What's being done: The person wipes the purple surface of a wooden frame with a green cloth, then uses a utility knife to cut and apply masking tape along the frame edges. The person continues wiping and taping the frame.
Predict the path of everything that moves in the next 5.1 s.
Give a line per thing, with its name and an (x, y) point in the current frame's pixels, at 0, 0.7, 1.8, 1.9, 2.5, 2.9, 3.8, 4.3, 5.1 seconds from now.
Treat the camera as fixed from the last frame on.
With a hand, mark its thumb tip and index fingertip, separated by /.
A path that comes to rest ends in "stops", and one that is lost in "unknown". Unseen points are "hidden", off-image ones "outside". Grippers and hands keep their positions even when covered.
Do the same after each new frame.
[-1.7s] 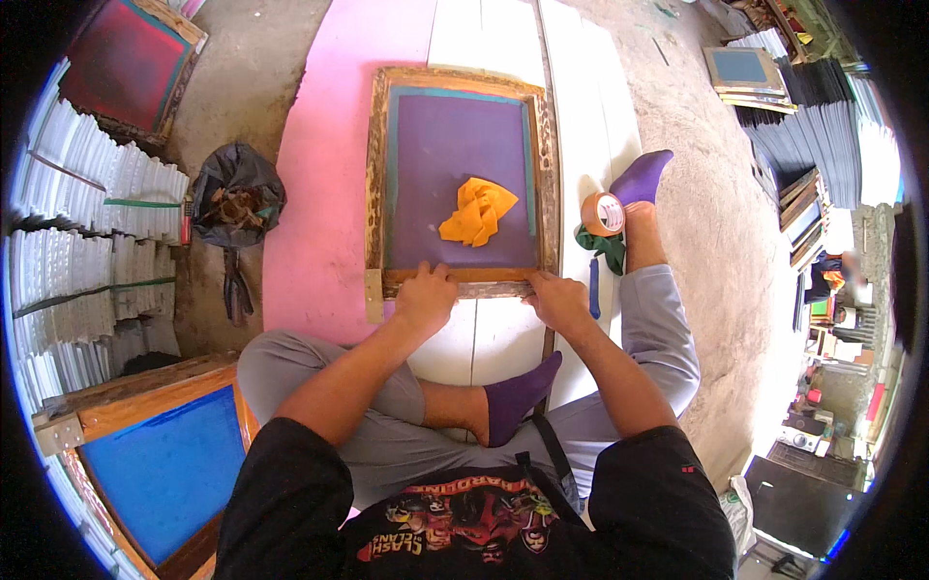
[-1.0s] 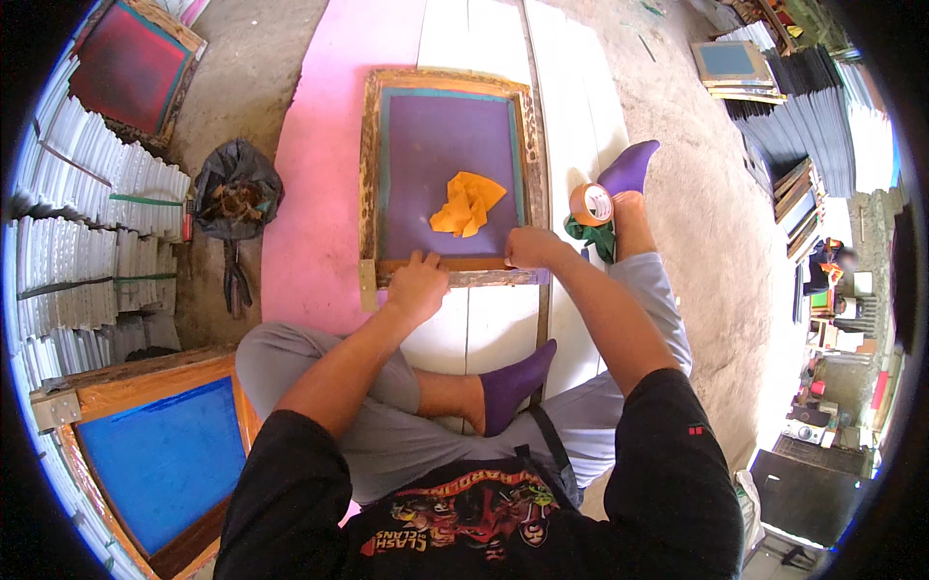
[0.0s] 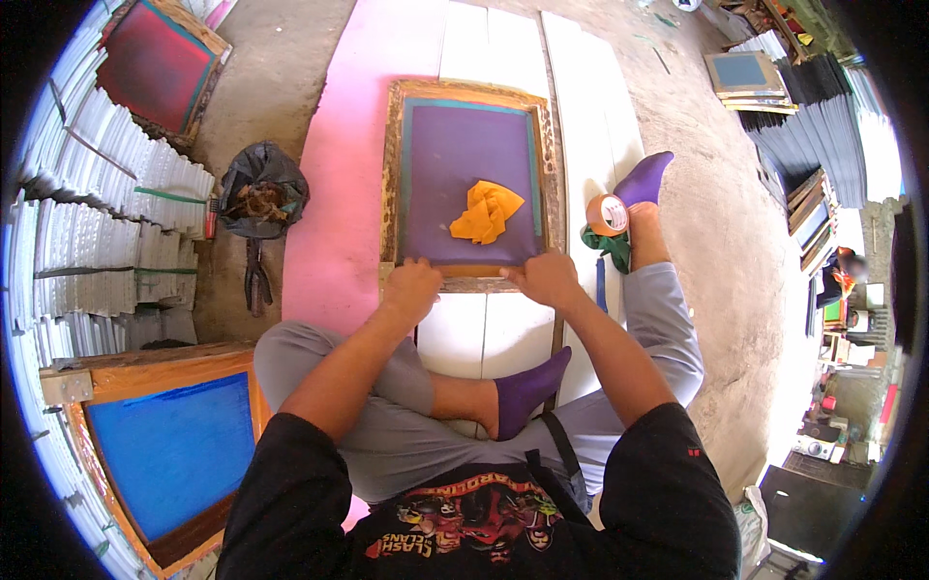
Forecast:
left hand: (435, 300)/(427, 281) (393, 267)/(375, 272) (393, 265)/(377, 270) (391, 265)/(375, 269) (426, 302)/(419, 280) (418, 312)/(417, 292) (418, 303)/(414, 292) (410, 288)/(407, 277) (385, 262)/(373, 256)
right hand: (504, 279)/(532, 278) (421, 302)/(426, 278) (491, 290)/(487, 273) (514, 289)/(510, 272) (510, 298)/(512, 279) (449, 317)/(455, 293) (520, 304)/(518, 284) (443, 309)/(442, 291) (474, 290)/(473, 279)

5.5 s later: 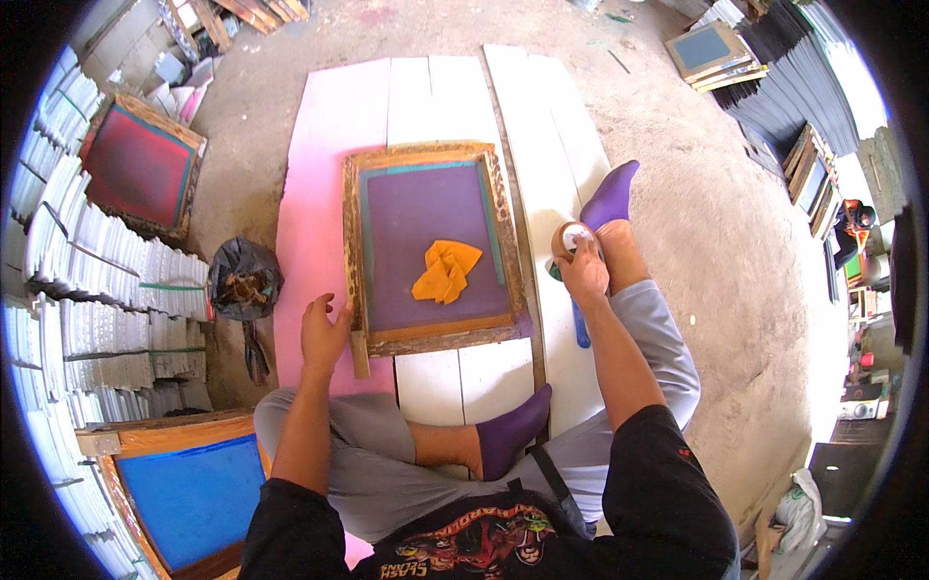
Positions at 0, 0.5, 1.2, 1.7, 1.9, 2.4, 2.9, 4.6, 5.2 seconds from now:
roll of orange-brown tape: (575, 242) (572, 247) (593, 293) (573, 329) (557, 346) (551, 361) (575, 353) (573, 333) (631, 350)
left hand: (348, 308)/(333, 298) (462, 281)/(455, 268) (517, 306)/(546, 300) (536, 317)/(528, 316) (519, 329)/(513, 328) (495, 350)/(491, 350) (521, 340)/(508, 323) (373, 354)/(372, 350) (561, 363)/(569, 300)
right hand: (561, 257)/(575, 245) (584, 275)/(584, 269) (616, 324)/(613, 311) (592, 350)/(598, 336) (572, 359)/(577, 344) (553, 358)/(550, 341) (574, 353)/(575, 342) (566, 352)/(574, 316) (617, 378)/(618, 322)

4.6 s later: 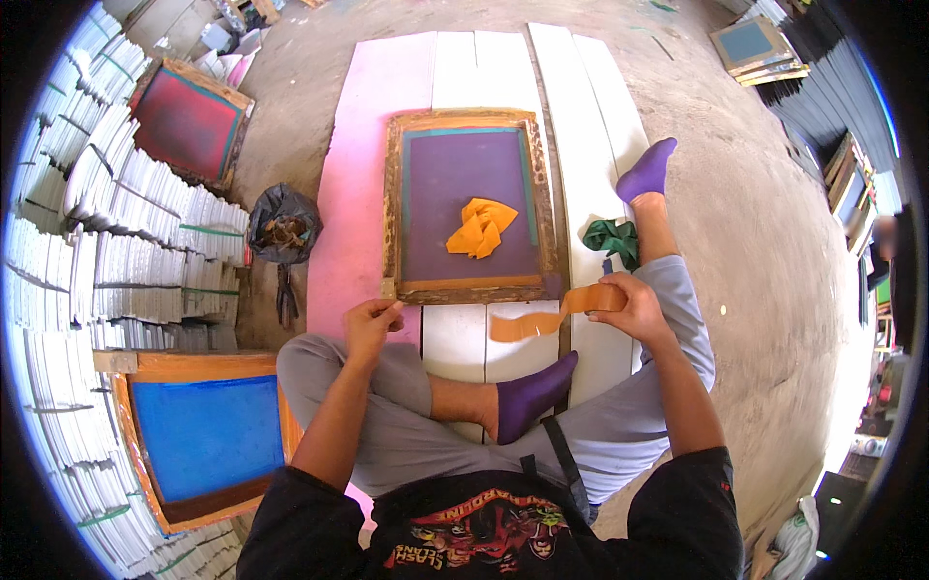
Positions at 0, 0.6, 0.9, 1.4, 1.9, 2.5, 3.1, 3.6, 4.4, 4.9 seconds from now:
roll of orange-brown tape: (601, 297) (658, 309) (684, 316) (674, 297) (610, 281) (588, 304) (586, 289) (585, 291) (581, 287) (591, 286)
left hand: (402, 303)/(402, 300) (585, 317)/(598, 258) (576, 326)/(587, 308) (491, 299)/(491, 302) (434, 276)/(430, 286) (413, 301)/(409, 306) (412, 302)/(407, 302) (413, 298)/(407, 299) (413, 297)/(407, 294) (415, 295)/(408, 292)
right hand: (593, 318)/(604, 282) (637, 328)/(640, 267) (651, 329)/(658, 256) (647, 315)/(659, 250) (598, 300)/(604, 253) (574, 326)/(580, 289) (571, 315)/(579, 285) (579, 314)/(578, 292) (573, 306)/(570, 288) (537, 328)/(548, 283)

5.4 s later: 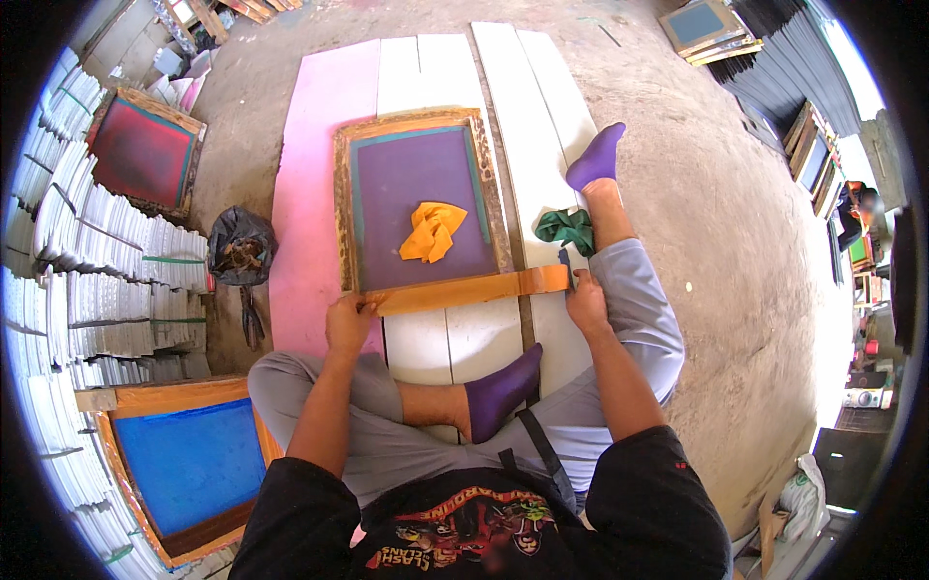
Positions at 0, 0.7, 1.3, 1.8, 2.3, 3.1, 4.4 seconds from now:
roll of orange-brown tape: (549, 278) (549, 278) (549, 278) (549, 278) (549, 278) (543, 278) (554, 190)
blue utility knife: (568, 270) (533, 287) (493, 288) (491, 289) (488, 290) (526, 302) (543, 205)
right hand: (571, 285)/(577, 267) (550, 294)/(555, 276) (519, 298)/(519, 279) (518, 298)/(519, 281) (519, 300)/(519, 281) (541, 291)/(554, 268) (548, 228)/(560, 214)

